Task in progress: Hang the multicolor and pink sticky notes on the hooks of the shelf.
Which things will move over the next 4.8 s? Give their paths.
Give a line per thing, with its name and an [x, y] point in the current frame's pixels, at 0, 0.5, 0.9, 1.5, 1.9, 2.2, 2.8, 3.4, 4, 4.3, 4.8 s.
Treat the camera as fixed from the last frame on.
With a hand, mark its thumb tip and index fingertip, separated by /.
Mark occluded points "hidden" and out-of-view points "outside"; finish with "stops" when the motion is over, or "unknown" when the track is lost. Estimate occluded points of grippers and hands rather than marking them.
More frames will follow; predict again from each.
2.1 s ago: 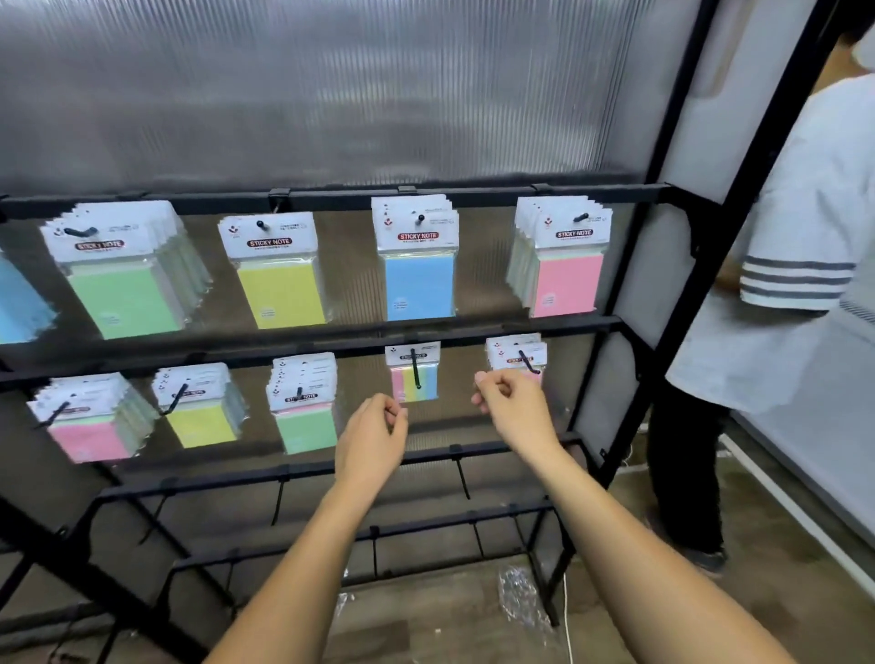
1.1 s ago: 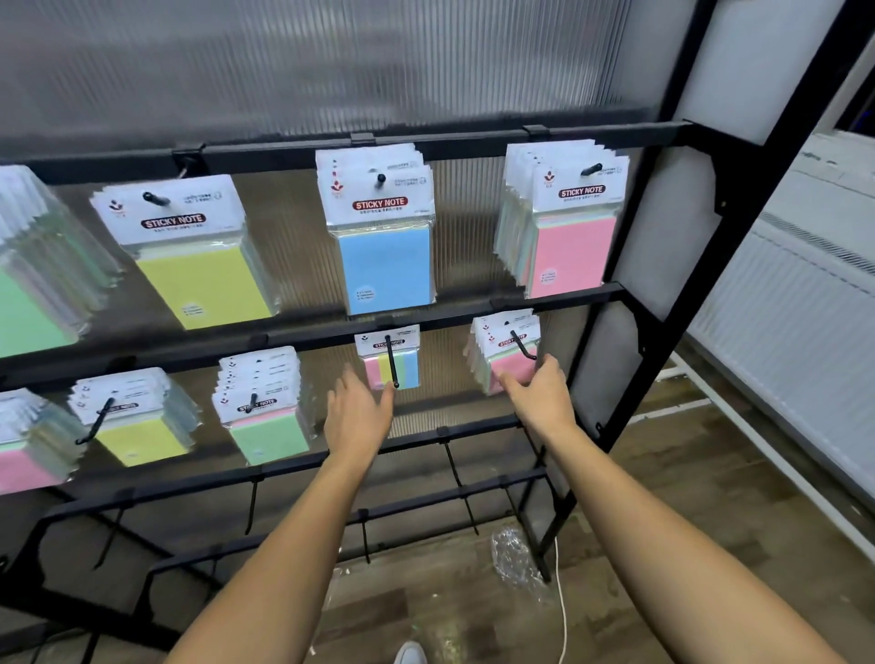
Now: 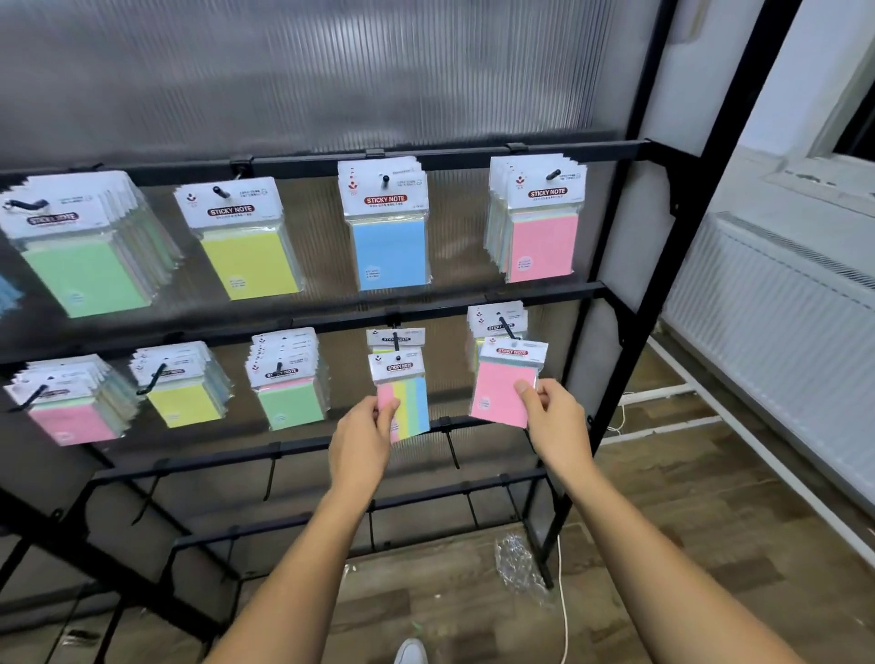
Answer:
multicolor striped sticky note pack: [401, 394] [428, 373] [456, 316] [462, 294] [454, 299] [453, 301] [456, 298] [406, 332] [180, 369] [41, 371] outside
pink sticky note pack: [506, 382] [515, 358] [542, 299] [560, 220] [552, 216] [557, 221] [561, 218] [533, 223] [533, 223] hidden hidden
left hand: [391, 400]/[387, 425] [414, 378]/[411, 407] [438, 321]/[435, 352] [449, 299]/[453, 317] [440, 303]/[444, 319] [438, 306]/[442, 326] [442, 303]/[445, 319] [388, 338]/[395, 356] [150, 385]/[172, 395] outside/[12, 417] outside
right hand: [523, 383]/[527, 408] [535, 354]/[533, 381] [566, 297]/[553, 318] [591, 217]/[573, 249] [586, 209]/[573, 246] [591, 216]/[578, 254] [594, 211]/[588, 248] [499, 308]/[488, 328] [210, 361]/[215, 377] [71, 360]/[79, 380] outside

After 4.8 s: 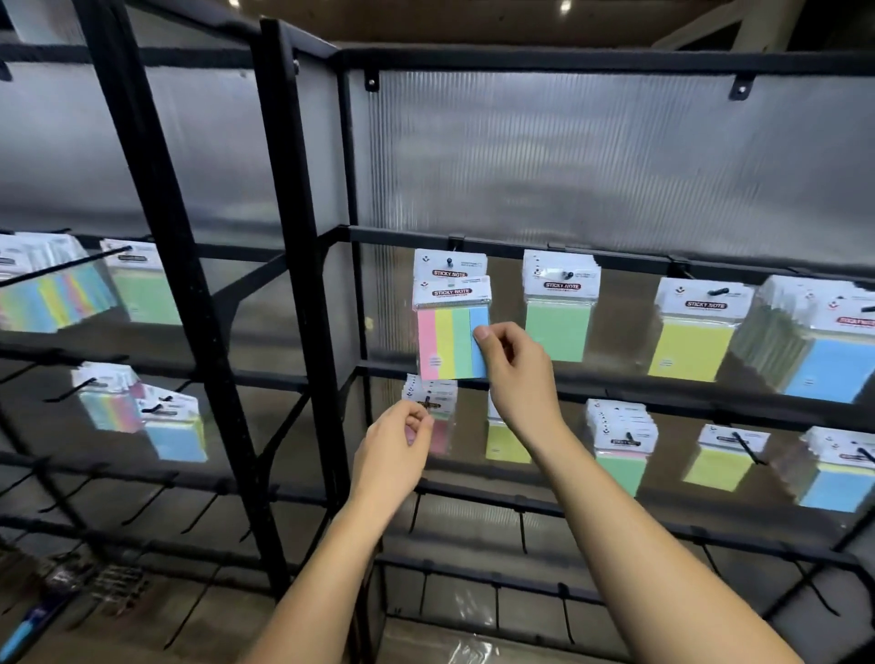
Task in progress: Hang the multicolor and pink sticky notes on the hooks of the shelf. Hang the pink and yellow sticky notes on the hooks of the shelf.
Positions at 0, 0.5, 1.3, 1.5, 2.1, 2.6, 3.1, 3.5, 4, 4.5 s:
multicolor striped sticky note pack: [453, 329] [449, 302] stops
pink sticky note pack: [433, 413] [433, 413] [433, 413] [433, 413] [433, 413] [436, 430] [429, 445] [461, 460] [570, 416] [616, 392]
yellow sticky note pack: [506, 435] [506, 435] [506, 435] [506, 435] [506, 435] [504, 439] [517, 464] [543, 469] [655, 414] [713, 342]
left hand: [427, 415]/[429, 425] [417, 407]/[422, 413] [422, 424]/[423, 432] [414, 440]/[412, 450] [426, 435]/[399, 422] [428, 435]/[409, 441] [418, 452]/[409, 473] [444, 461]/[433, 484] [556, 419]/[548, 440] [603, 395]/[595, 419]
right hand: [480, 329]/[478, 350] [475, 301]/[472, 326] [471, 393]/[470, 411] [485, 445]/[486, 463] [510, 441]/[540, 444] [515, 445]/[529, 454] [533, 467]/[533, 479] [569, 470]/[562, 480] [693, 417]/[676, 421] [763, 344]/[737, 349]

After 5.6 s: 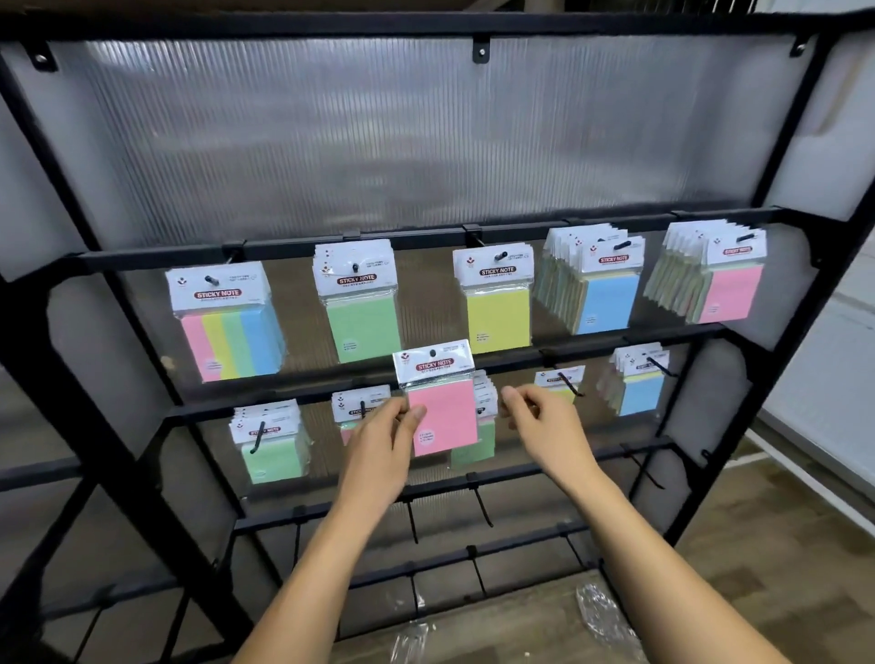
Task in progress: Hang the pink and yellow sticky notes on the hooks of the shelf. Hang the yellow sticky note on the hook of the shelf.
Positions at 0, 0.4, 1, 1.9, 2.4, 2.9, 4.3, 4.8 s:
pink sticky note pack: [439, 398] [547, 382] [725, 334] [746, 279] [736, 277] stops
yellow sticky note pack: [559, 385] [559, 385] [559, 385] [559, 385] [559, 385] [559, 385] [588, 421] [614, 444]
blue sticky note pack: [643, 383] [643, 383] [643, 383] [643, 383] [643, 383] [643, 383] [680, 406] [692, 424]
left hand: [420, 409]/[423, 423] [527, 388]/[528, 395] [686, 357]/[671, 361] [671, 357]/[665, 359] [666, 377]/[660, 382] [604, 424]/[596, 431] [574, 432]/[572, 453] [594, 457]/[594, 476]
right hand: [506, 389]/[500, 410] [578, 384]/[566, 390] [757, 333]/[746, 347] [784, 273]/[764, 300] [754, 312]/[747, 335] [687, 398]/[693, 415] [690, 414]/[710, 437] [710, 426]/[718, 452]

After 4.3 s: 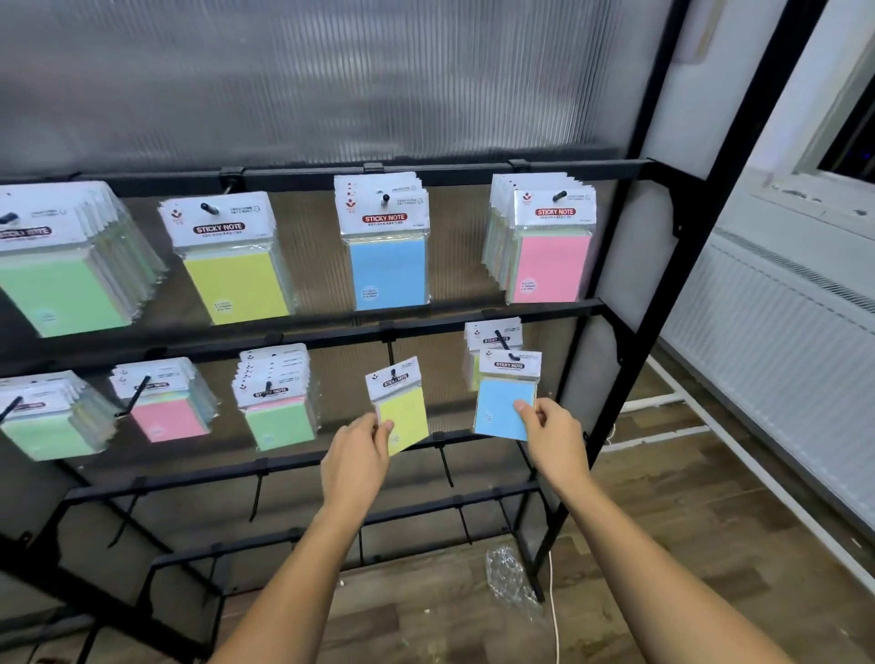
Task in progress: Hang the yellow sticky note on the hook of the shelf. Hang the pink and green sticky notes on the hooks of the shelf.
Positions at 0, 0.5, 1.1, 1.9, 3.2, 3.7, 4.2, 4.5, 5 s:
yellow sticky note pack: [399, 407] [396, 444] [326, 380] [322, 378] [203, 301] [212, 268] [231, 270] [227, 263] [227, 263]
blue sticky note pack: [506, 394] [486, 419] [397, 272] [391, 258] stops
left hand: [384, 419]/[381, 442] [373, 452]/[374, 473] [304, 394]/[309, 422] [298, 394]/[303, 417] [189, 371]/[203, 373] [212, 383]/[216, 382] [218, 389]/[219, 389] [204, 404]/[205, 407] [170, 434]/[165, 439]
right hand: [521, 403]/[534, 430] [510, 422]/[516, 451] [426, 276]/[429, 305] [423, 258]/[444, 301] [240, 311]/[242, 337] [226, 274]/[269, 323] [245, 280]/[266, 323] [267, 325]/[266, 343] [268, 424]/[302, 427]

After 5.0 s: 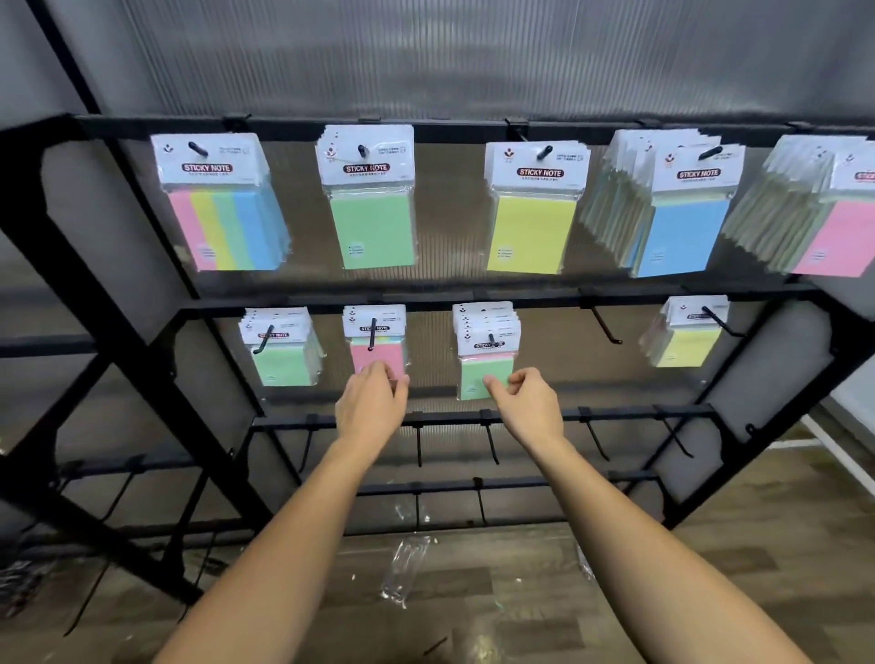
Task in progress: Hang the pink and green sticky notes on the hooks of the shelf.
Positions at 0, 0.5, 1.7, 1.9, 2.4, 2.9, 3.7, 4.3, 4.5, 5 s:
pink sticky note pack: [376, 342] [378, 343] [400, 399] [420, 425] [393, 454] [311, 356] [286, 315] [323, 346] [382, 363] [606, 368]
green sticky note pack: [487, 366] [486, 365] [516, 426] [529, 445] [502, 485] [420, 330] [365, 218] [371, 211] stops
left hand: [401, 374]/[390, 378] [381, 365]/[351, 367] [390, 413]/[384, 448] [408, 441]/[402, 475] [376, 477]/[371, 509] [293, 376]/[281, 417] [261, 328]/[269, 344] [301, 360]/[299, 385] [362, 376]/[344, 406] [600, 377]/[575, 396]
right hand: [486, 375]/[508, 382] [487, 366]/[509, 377] [536, 429]/[543, 458] [548, 449]/[552, 477] [522, 483]/[526, 510] [451, 333]/[456, 371] [393, 214]/[393, 256] [415, 263]/[407, 291] [463, 345]/[453, 368] [639, 392]/[630, 401]

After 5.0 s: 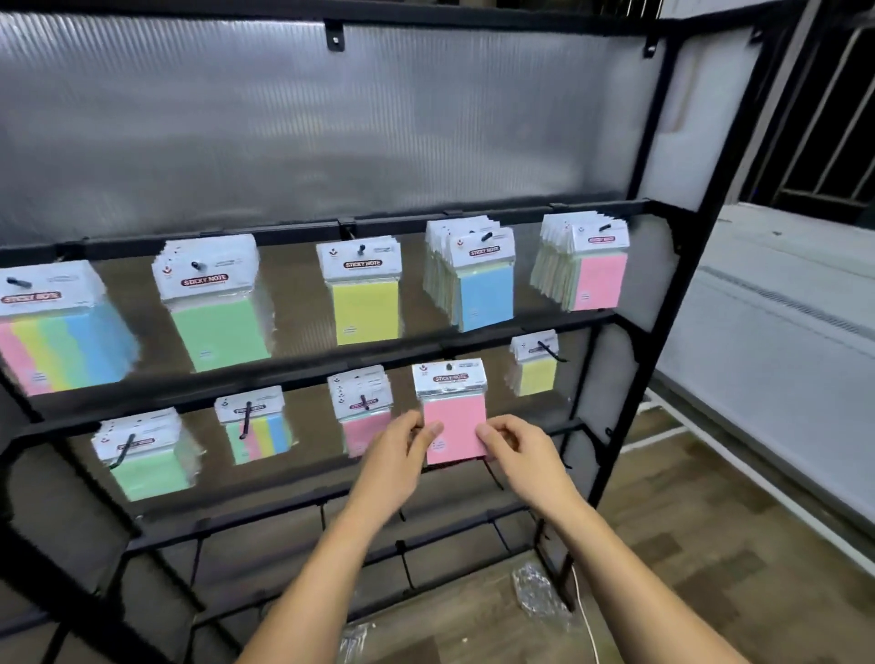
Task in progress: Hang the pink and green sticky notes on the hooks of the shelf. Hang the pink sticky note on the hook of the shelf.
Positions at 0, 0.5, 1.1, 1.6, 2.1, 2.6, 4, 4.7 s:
pink sticky note pack: [453, 411] [572, 361] [610, 271] [604, 266] stops
pink sticky note pack: [365, 422] [365, 422] [365, 422] [365, 422] [365, 422] [365, 422] [390, 416] [399, 418]
yellow sticky note pack: [537, 364] [537, 364] [537, 364] [537, 364] [537, 364] [537, 364] [544, 380] [562, 391]
left hand: [441, 421]/[429, 441] [542, 374]/[533, 383] [541, 361]/[534, 362] [538, 357]/[534, 360] [497, 400]/[492, 403] [420, 434]/[384, 440] [398, 428]/[379, 444] [397, 431]/[405, 460]
right hand: [479, 426]/[477, 435] [598, 372]/[593, 387] [640, 280]/[629, 294] [636, 272]/[625, 296] [587, 363]/[582, 372] [542, 385]/[551, 395] [553, 383]/[562, 398] [573, 401]/[579, 420]

